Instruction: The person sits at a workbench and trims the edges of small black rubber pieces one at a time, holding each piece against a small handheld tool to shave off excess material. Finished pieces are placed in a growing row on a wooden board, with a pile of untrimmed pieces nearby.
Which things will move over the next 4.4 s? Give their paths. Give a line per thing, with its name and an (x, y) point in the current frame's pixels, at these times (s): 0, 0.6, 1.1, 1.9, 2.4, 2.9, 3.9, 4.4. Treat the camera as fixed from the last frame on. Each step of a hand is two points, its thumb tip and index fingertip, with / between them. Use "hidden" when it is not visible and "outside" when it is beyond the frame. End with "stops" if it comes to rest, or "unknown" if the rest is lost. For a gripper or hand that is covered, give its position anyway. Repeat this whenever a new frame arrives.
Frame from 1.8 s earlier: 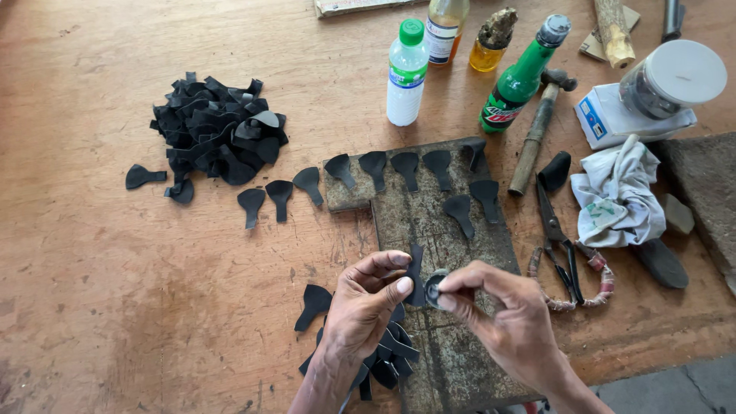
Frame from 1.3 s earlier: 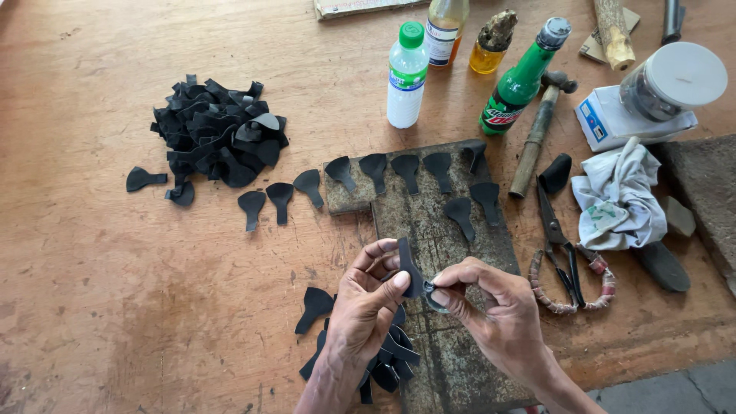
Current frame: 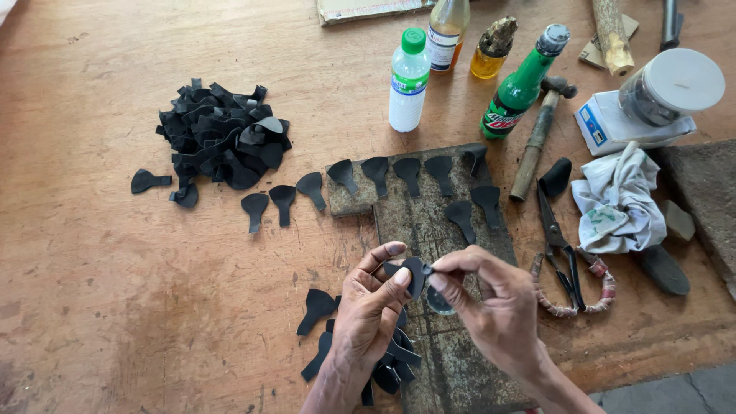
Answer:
black fan-shaped rubber piece: (411, 275) (409, 267) (413, 280) (415, 280) (415, 274) (409, 270) (411, 267) (426, 221)
small dark handheld edging tool: (427, 270) (419, 288) (435, 276) (438, 267) (427, 270) (420, 284) (446, 326) (465, 313)
left hand: (402, 272)/(399, 246) (401, 266)/(398, 246) (407, 277)/(410, 265) (407, 276)/(410, 266) (407, 273)/(410, 261) (404, 269)/(408, 255) (410, 269)/(401, 250) (423, 220)/(413, 198)
right hand: (438, 284)/(439, 274) (425, 297)/(428, 286) (443, 287)/(445, 274) (445, 280)/(446, 268) (436, 283)/(438, 273) (429, 293)/(431, 280) (452, 335)/(453, 326) (472, 322)/(475, 313)

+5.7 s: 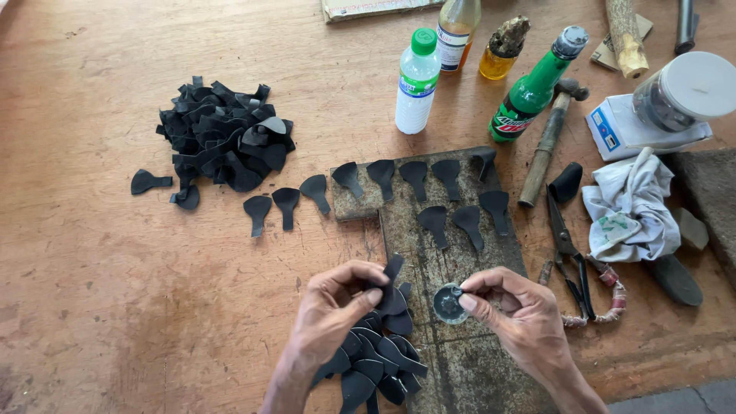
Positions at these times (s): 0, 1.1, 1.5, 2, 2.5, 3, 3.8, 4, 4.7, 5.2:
small dark handheld edging tool: (457, 293) (429, 264) (434, 272) (426, 283) (419, 291) (414, 292) (417, 295) stops
black fan-shaped rubber piece: (388, 284) (415, 291) (416, 292) (413, 296) (410, 290) (407, 286) (402, 276) (416, 309) (413, 309) (412, 302)
left hand: (378, 294)/(376, 280) (405, 294)/(408, 276) (404, 296)/(407, 276) (403, 298)/(405, 276) (400, 293)/(398, 271) (397, 290)/(394, 267) (401, 290)/(390, 254) (414, 301)/(403, 253) (408, 295)/(404, 255) (405, 289)/(402, 255)
right hand: (466, 304)/(464, 290) (438, 276)/(445, 263) (441, 286)/(443, 274) (434, 295)/(434, 286) (429, 306)/(430, 295) (424, 305)/(424, 297) (425, 307)/(426, 294) (432, 303)/(433, 289) (430, 308)/(431, 296) (432, 305)/(432, 296)

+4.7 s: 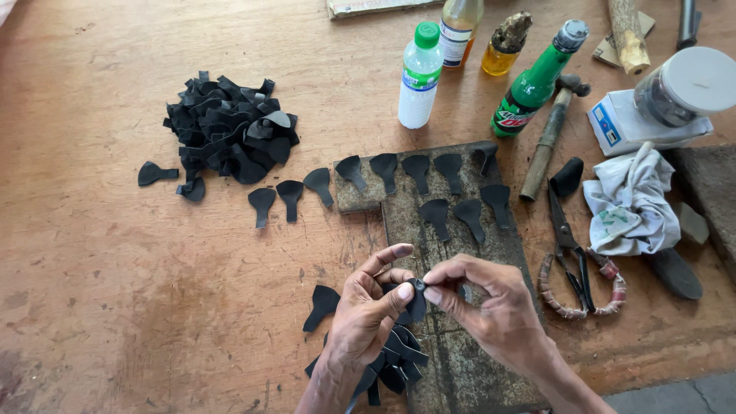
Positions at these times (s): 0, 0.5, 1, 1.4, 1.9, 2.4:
black fan-shaped rubber piece: (414, 301) (413, 295) (413, 288) (413, 287) (413, 285) (412, 280)
left hand: (409, 286)/(406, 248) (406, 281)/(404, 249) (401, 276)/(401, 252) (406, 282)/(409, 261) stops

